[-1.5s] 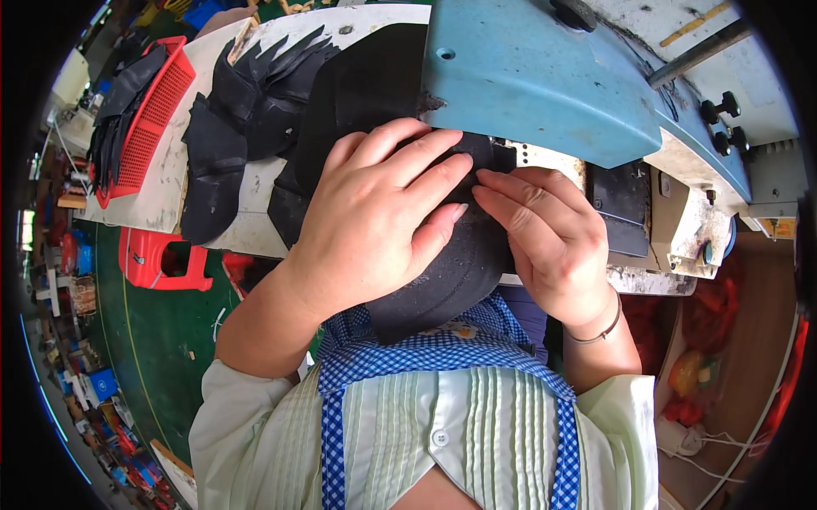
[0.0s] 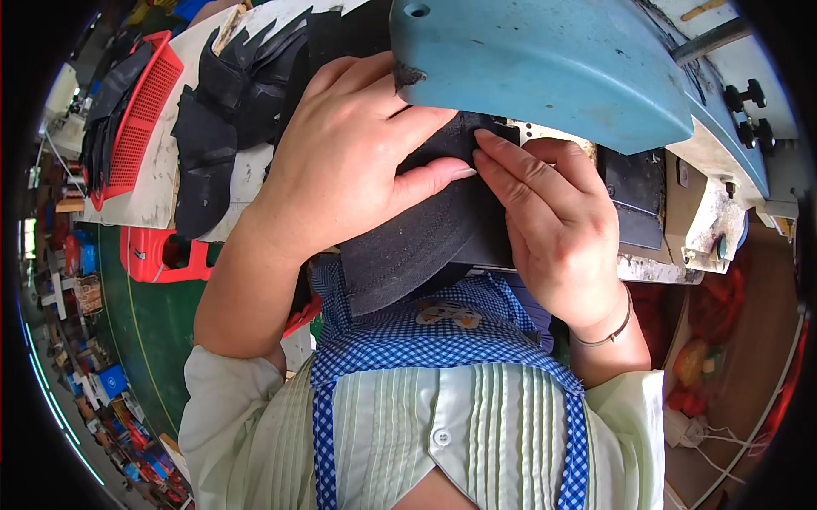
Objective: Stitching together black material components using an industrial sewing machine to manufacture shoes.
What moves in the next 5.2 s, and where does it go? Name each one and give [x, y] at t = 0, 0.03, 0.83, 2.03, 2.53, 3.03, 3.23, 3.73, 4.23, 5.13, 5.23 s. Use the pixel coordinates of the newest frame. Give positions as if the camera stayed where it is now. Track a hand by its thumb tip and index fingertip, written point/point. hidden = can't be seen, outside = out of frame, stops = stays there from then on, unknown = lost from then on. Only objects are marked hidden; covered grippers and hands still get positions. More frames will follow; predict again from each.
black shoe upper piece: [408, 191] [410, 191] [410, 154] [352, 76] [321, 48] [348, 195] [346, 188] [321, 264] [447, 241] hidden hidden
black shoe upper piece: [278, 198] [278, 198] [278, 198] [278, 198] [278, 198] [278, 198] [278, 198] [278, 198] [278, 198] [301, 370] [351, 342]
left hand: [449, 169]/[462, 105] [448, 165]/[461, 102] [430, 163]/[437, 118] [439, 158]/[446, 91] [436, 103]/[420, 64] [424, 309]/[411, 220] [295, 144]/[300, 113] [217, 205]/[220, 204] [280, 249]/[271, 242] [354, 308]/[352, 289] [365, 306]/[365, 294]
right hand: [514, 203]/[486, 152] [514, 203]/[486, 152] [515, 201]/[488, 157] [521, 197]/[490, 156] [520, 190]/[495, 152] [477, 228]/[467, 205] [419, 270]/[399, 246] [380, 258]/[386, 161] [494, 222]/[491, 221] [467, 266]/[463, 209] [473, 287]/[443, 237]

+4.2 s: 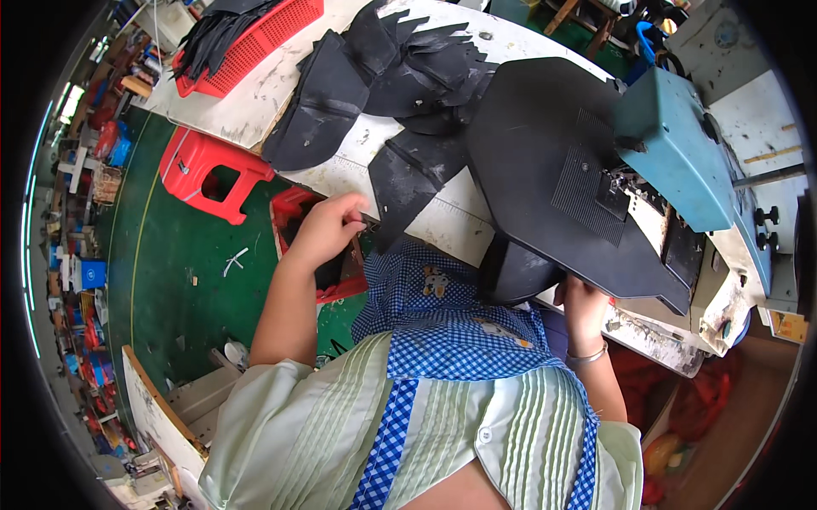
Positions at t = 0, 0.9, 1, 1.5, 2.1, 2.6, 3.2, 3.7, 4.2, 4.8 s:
black shoe upper piece: [415, 172] [529, 268] [527, 275] [514, 247] [549, 232] [549, 228] [557, 217] [549, 208] [546, 203] [553, 188]
left hand: [362, 218]/[357, 209] [493, 277]/[513, 258] [494, 281]/[511, 267] [418, 205]/[428, 165] [543, 221]/[578, 200] [542, 215]/[581, 196] [551, 193]/[591, 176] [568, 198]/[585, 179] [571, 191]/[590, 169] [571, 180]/[593, 167]
right hand: [561, 264]/[558, 264] [573, 276]/[596, 232] [569, 295]/[565, 250] [571, 294]/[574, 247] [602, 262]/[604, 210] [602, 265]/[606, 213] [600, 260]/[606, 212] [605, 251]/[602, 205] [596, 258]/[600, 204] [602, 250]/[602, 205]

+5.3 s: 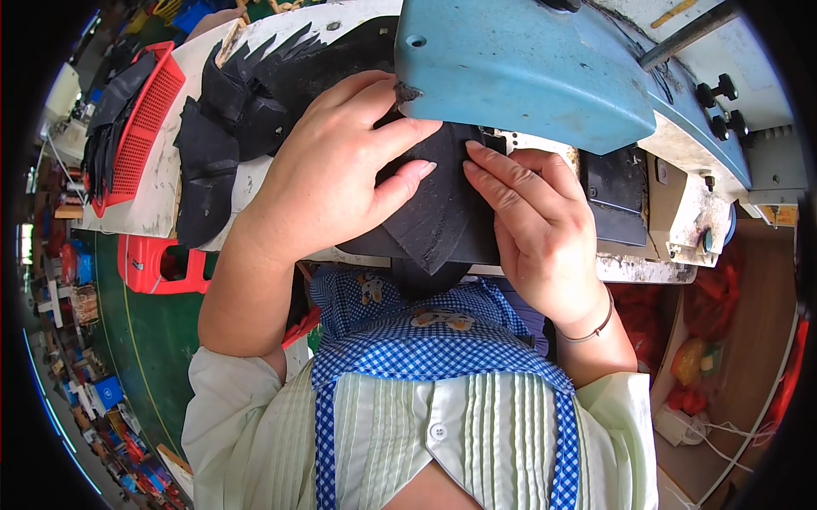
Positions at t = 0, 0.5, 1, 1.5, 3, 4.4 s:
black shoe upper piece: [402, 153] [385, 132] [355, 110] [318, 79] [381, 258] hidden
black shoe upper piece: [207, 172] [207, 172] [207, 172] [207, 172] [207, 172] [355, 233]
left hand: [418, 166]/[432, 122] [424, 183]/[435, 125] [424, 170]/[427, 99] [421, 118]/[398, 61] [269, 219]/[264, 235] [272, 210]/[268, 194]
right hand: [504, 209]/[473, 164] [504, 207]/[473, 169] [507, 208]/[476, 177] [496, 215]/[477, 169] [439, 270]/[444, 255] [460, 261]/[432, 209]

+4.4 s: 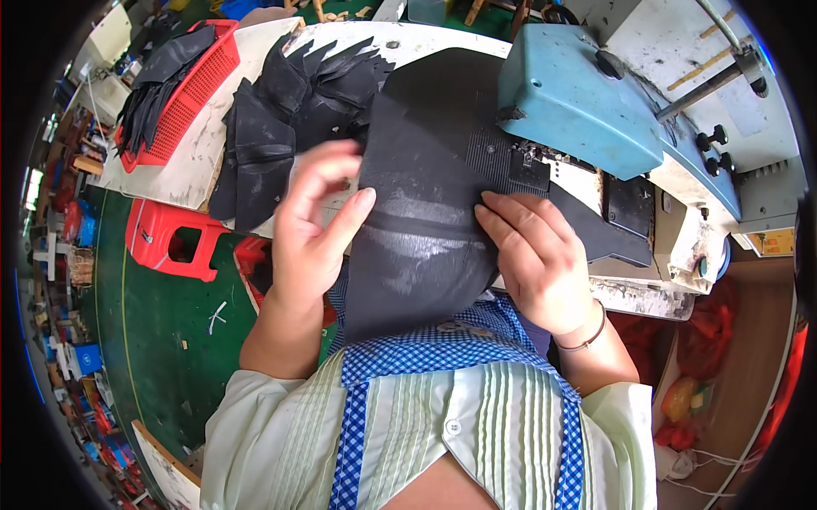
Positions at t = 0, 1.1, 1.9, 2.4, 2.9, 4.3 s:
black shoe upper piece: [419, 223] [477, 211] [470, 207] [464, 197] [462, 183] [421, 108]
left hand: [352, 187]/[351, 172] [490, 207]/[510, 169] [496, 191]/[509, 158] [496, 179]/[502, 147] [484, 171]/[496, 148] [484, 174]/[479, 119]
right hand: [505, 259]/[491, 211] [543, 224]/[533, 183] [549, 220]/[528, 177] [548, 218]/[526, 175] [548, 218]/[528, 177] [548, 218]/[529, 183]

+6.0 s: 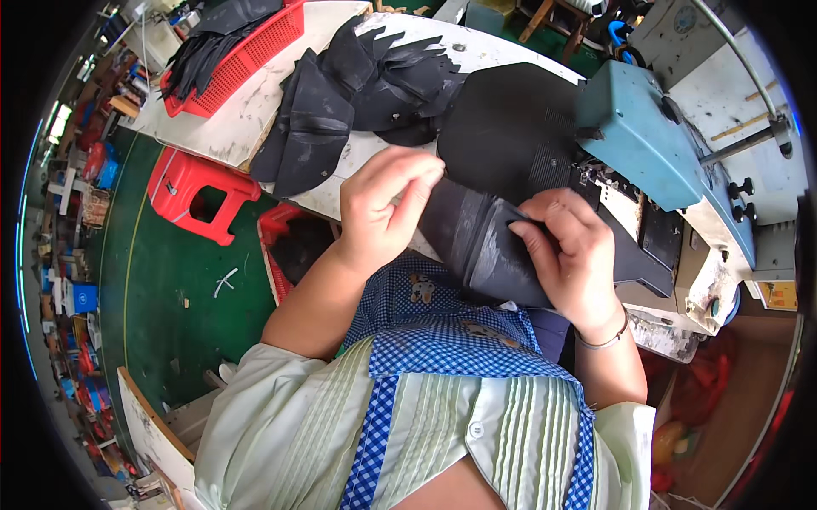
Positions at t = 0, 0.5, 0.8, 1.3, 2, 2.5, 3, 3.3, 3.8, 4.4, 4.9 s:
black shoe upper piece: [483, 242] [467, 269] [447, 286] [490, 261] hidden hidden hidden hidden hidden hidden hidden
stack of black shoe pieces: hidden hidden hidden hidden [503, 252] [380, 292] [383, 300] [379, 295] [314, 253] [292, 250] hidden
black shoe upper piece: [313, 125] [313, 125] [313, 125] [313, 125] [313, 125] [313, 125] [313, 125] [313, 125] [313, 125] [313, 125] [345, 141]
left hand: [426, 169]/[430, 161] [435, 207]/[446, 183] [418, 203]/[415, 196] [290, 164]/[312, 170] [514, 240]/[506, 208] [355, 326]/[360, 272] [354, 341]/[365, 289] [337, 354]/[329, 297] [309, 277]/[295, 273] [267, 165]/[248, 156] [328, 143]/[309, 136]
right hand: [516, 233]/[520, 216] [518, 247]/[521, 236] [492, 273]/[498, 261] [529, 255]/[535, 249] [493, 282]/[524, 248] [419, 291]/[408, 274] [417, 314]/[407, 308] [461, 268]/[457, 271] [540, 300]/[543, 308] [542, 319]/[543, 316] [525, 283]/[519, 296]

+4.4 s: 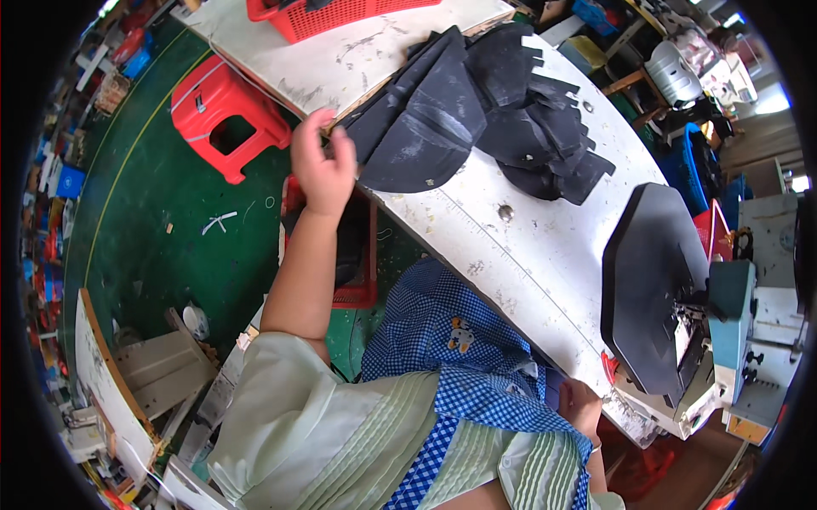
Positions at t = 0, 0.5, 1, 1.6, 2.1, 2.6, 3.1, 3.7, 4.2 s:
black shoe upper piece: [424, 125] [512, 184] [601, 319] [613, 321] [613, 328] [614, 306] [618, 299] [628, 286] [628, 277]
left hand: [344, 135]/[327, 115] [494, 176]/[476, 155] [598, 294]/[622, 234] [634, 336]/[655, 311] [641, 329]/[666, 308] [640, 325]/[656, 305] [643, 313]/[661, 288] [642, 305]/[662, 289] [631, 318]/[660, 288]
right hand: [562, 388]/[565, 385] [597, 375]/[614, 400] [626, 369]/[642, 349] [640, 362]/[659, 333] [649, 350]/[662, 331] [642, 357]/[659, 325] [644, 351]/[661, 321] [639, 356]/[658, 323] [645, 351]/[657, 329]

